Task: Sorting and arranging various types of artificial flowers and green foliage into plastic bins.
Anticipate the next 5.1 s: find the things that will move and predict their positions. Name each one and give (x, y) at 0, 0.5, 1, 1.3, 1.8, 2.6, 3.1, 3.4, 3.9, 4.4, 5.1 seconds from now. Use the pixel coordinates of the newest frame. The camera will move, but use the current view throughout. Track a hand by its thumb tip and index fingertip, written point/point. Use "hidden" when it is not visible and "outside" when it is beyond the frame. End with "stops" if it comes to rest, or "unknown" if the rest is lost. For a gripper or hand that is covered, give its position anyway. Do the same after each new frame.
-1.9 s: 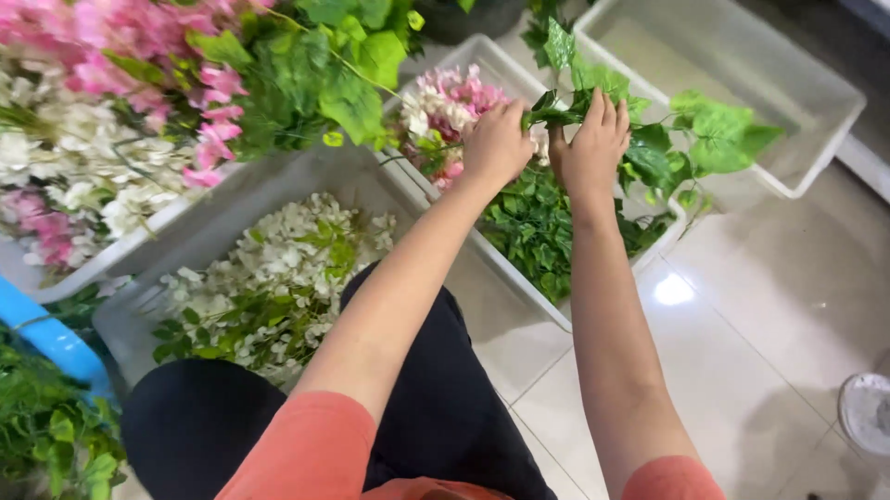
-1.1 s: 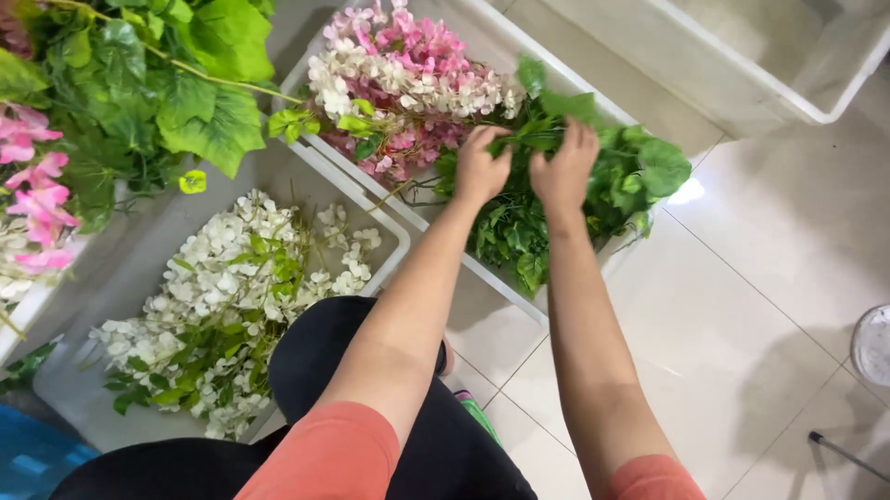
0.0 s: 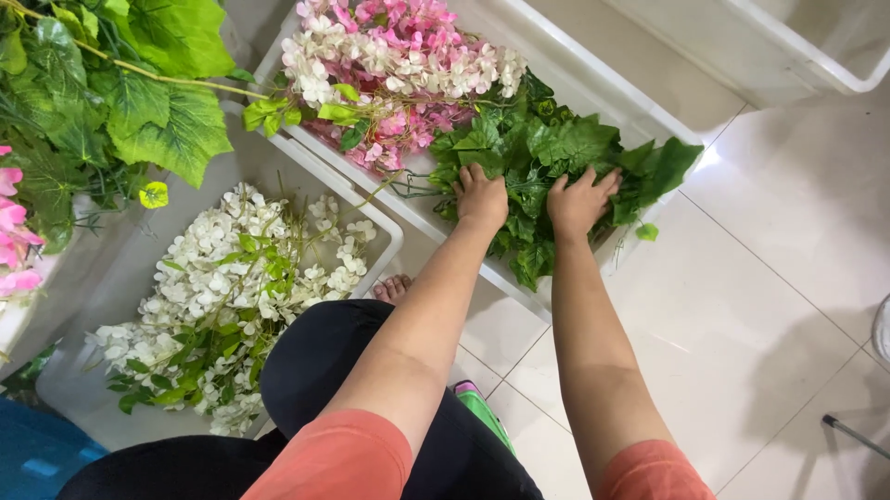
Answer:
bunch of white flower sprigs: (229, 301) (229, 301) (229, 301) (229, 301) (229, 301) (223, 339) (198, 338) (205, 316) (185, 327) (161, 371) (105, 458)
left hand: (494, 197)/(495, 181) (503, 184)/(493, 162) (435, 143)/(431, 118) (370, 186)/(376, 169) (74, 262)/(150, 245) (181, 326)/(204, 316) (208, 324)/(220, 313) (222, 315)/(214, 300) (205, 331)/(200, 309) (196, 324)/(183, 303) (44, 269)/outside
right hand: (564, 179)/(589, 170) (557, 179)/(578, 156) (433, 160)/(433, 137) (343, 212)/(337, 188) (105, 271)/(87, 266) (218, 272)/(234, 278) (246, 296)/(237, 277) (257, 278)/(264, 269) (239, 308)/(230, 279) (207, 313)/(195, 294) (13, 207)/outside

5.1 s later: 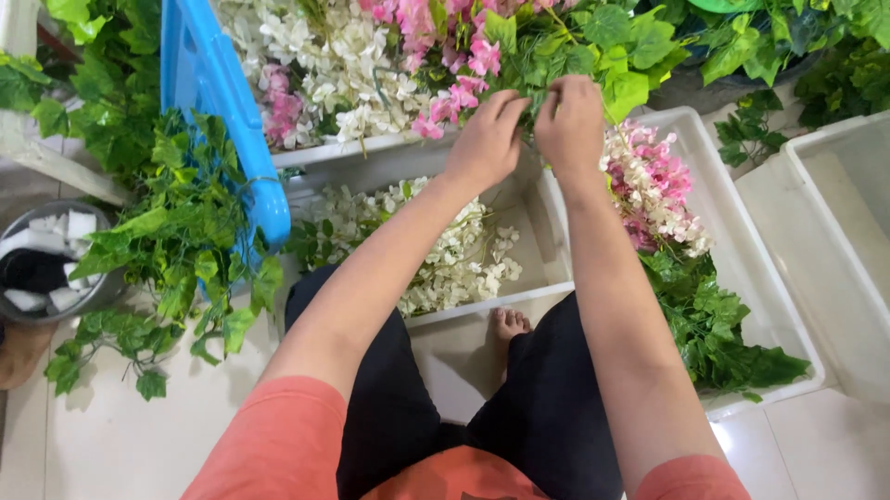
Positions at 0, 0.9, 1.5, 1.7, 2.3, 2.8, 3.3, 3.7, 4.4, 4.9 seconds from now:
pink flower sprig: (456, 49) (492, 24) (486, 6) (488, 15) (493, 40) (483, 45) (470, 42) (477, 46) (499, 33) (517, 57)
left hand: (514, 130)/(526, 97) (519, 150)/(539, 113) (498, 58)/(515, 62) (511, 106)/(520, 102) (517, 204)/(521, 200) (491, 104)/(494, 118) (475, 106)/(482, 115) (473, 102)/(481, 111) (478, 98)/(486, 109) (485, 139)/(491, 151)
right hand: (553, 96)/(553, 85) (625, 60)/(614, 58) (499, 142)/(499, 152) (512, 160)/(507, 178) (526, 106)/(531, 98) (487, 143)/(499, 118) (507, 112)/(519, 91) (514, 123)/(517, 125) (578, 43)/outside (531, 75)/(540, 40)

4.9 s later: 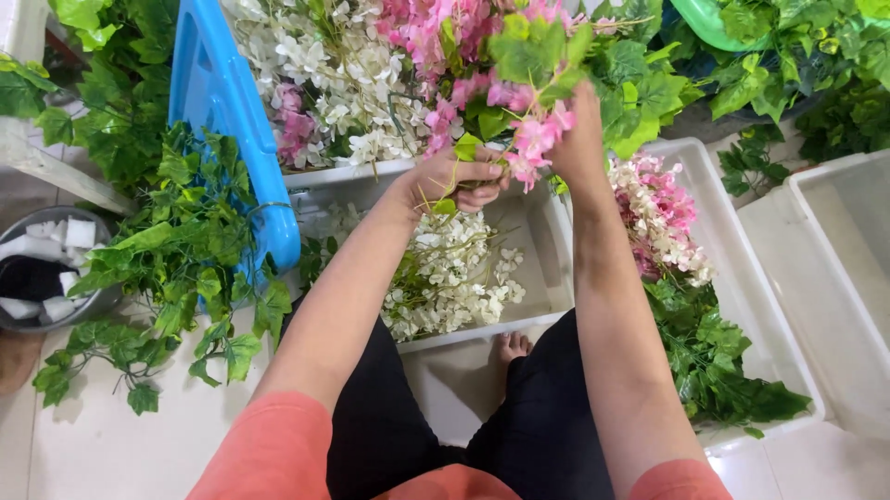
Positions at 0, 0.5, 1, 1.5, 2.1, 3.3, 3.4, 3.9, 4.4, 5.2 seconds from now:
pink flower sprig: (531, 94) (530, 80) (527, 108) (493, 102) (499, 105) (546, 95) (548, 113) (536, 161) (521, 187) (578, 204)
left hand: (497, 172)/(502, 183) (467, 143)/(464, 156) (453, 129)/(455, 137) (481, 157)/(477, 167) (491, 170)/(500, 157) (495, 165)/(497, 141) (507, 166)/(492, 141) (489, 191)/(495, 174) (486, 183)/(494, 187) (546, 226)/(540, 156)
right hand: (543, 111)/(553, 78) (519, 145)/(522, 108) (574, 105)/(575, 109) (531, 116)/(524, 121) (499, 125)/(499, 118) (585, 120)/(623, 71) (546, 132)/(569, 68) (534, 185)/(531, 133) (538, 183)/(531, 154) (601, 211)/(602, 204)

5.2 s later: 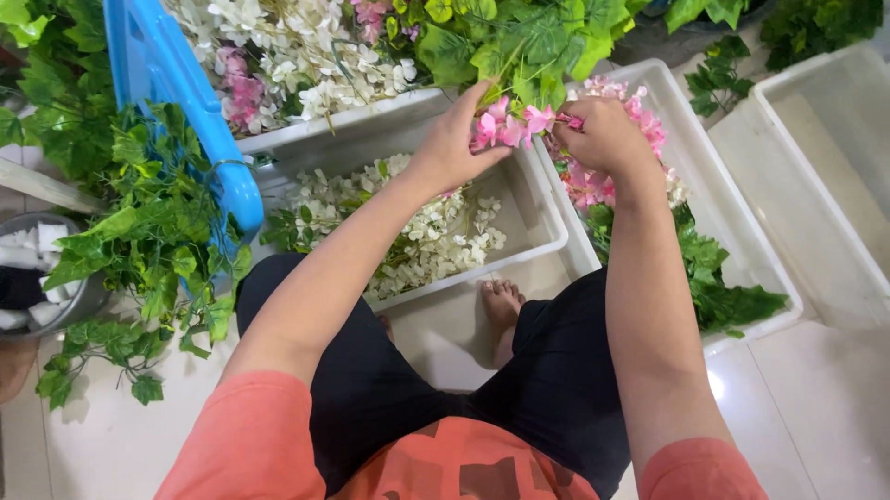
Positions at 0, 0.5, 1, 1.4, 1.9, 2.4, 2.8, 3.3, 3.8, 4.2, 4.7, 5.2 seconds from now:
pink flower sprig: (535, 125) (625, 132) (728, 111) (705, 107) (655, 104) (642, 114) (637, 123) (666, 113) (642, 133) stops
green vine with variegated leaves: hidden hidden hidden hidden hidden hidden hidden hidden hidden (507, 15) (494, 37) (498, 38)
left hand: (506, 155)/(491, 79) (561, 148)/(575, 113) (680, 109)/(687, 71) (666, 93)/(660, 84) (609, 104)/(602, 99) (607, 140)/(610, 101) (597, 152)/(587, 123) (642, 132)/(640, 94) (650, 102)/(661, 69) (495, 64)/(502, 22) (499, 78)/(493, 68) (490, 62)/(476, 37)
right hand: (562, 132)/(563, 126) (644, 137)/(643, 124) (759, 128)/(844, 112) (725, 121)/(759, 108) (659, 107)/(707, 88) (615, 147)/(650, 129) (610, 153)/(639, 135) (640, 134)/(673, 123) (643, 105)/(664, 80) (524, 65)/(538, 34) (515, 49)/(530, 22) (495, 49)/(491, 37)

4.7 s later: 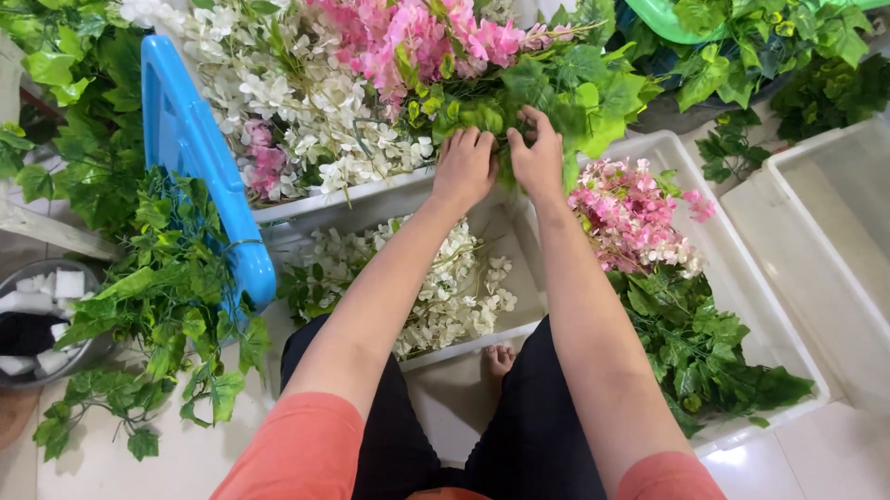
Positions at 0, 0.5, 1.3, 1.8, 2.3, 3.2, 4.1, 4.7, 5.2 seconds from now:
green vine with variegated leaves: (489, 122) (489, 134) (456, 138) (510, 120) (493, 120) (505, 117) (492, 115) (502, 103) (461, 100)
left hand: (493, 158)/(489, 149) (482, 154)/(469, 135) (426, 127)/(426, 106) (457, 174)/(473, 165) (453, 159)/(452, 151) (473, 181)/(450, 200) (470, 151)/(474, 139) (471, 173)/(474, 171) (458, 154)/(452, 149)
right hand: (509, 133)/(523, 109) (487, 142)/(483, 132) (501, 142)/(502, 139) (513, 132)/(504, 135) (508, 138)/(512, 155) (506, 132)/(500, 140) (474, 169)/(470, 162) (493, 147)/(491, 148) (473, 182)/(473, 181)

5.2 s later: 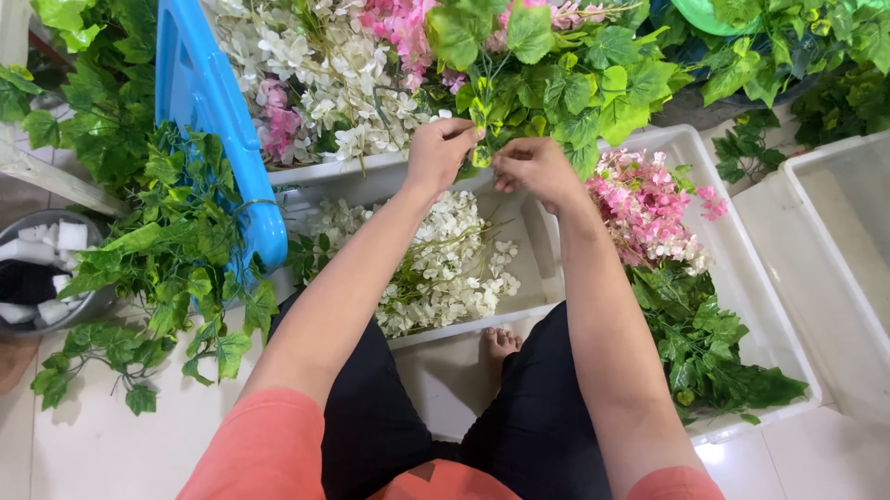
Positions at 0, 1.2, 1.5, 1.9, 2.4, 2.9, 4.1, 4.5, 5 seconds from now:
green vine with variegated leaves: (489, 76) (458, 72) (456, 71) (456, 69) (458, 84) (476, 84) (752, 180) (783, 242) (798, 316)
left hand: (481, 133)/(474, 128) (476, 121)/(474, 117) (476, 125)/(472, 125) (473, 123)/(463, 135) (474, 121)/(469, 131) (486, 130)/(473, 144) (670, 207)/(674, 197) (721, 238)/(724, 247) (736, 294)/(742, 298)
right hand: (495, 163)/(494, 162) (499, 154)/(499, 155) (507, 152)/(501, 137) (508, 135)/(514, 126) (521, 130)/(519, 120) (522, 154)/(508, 138) (690, 208)/(703, 192) (721, 249)/(733, 236) (748, 313)/(768, 301)

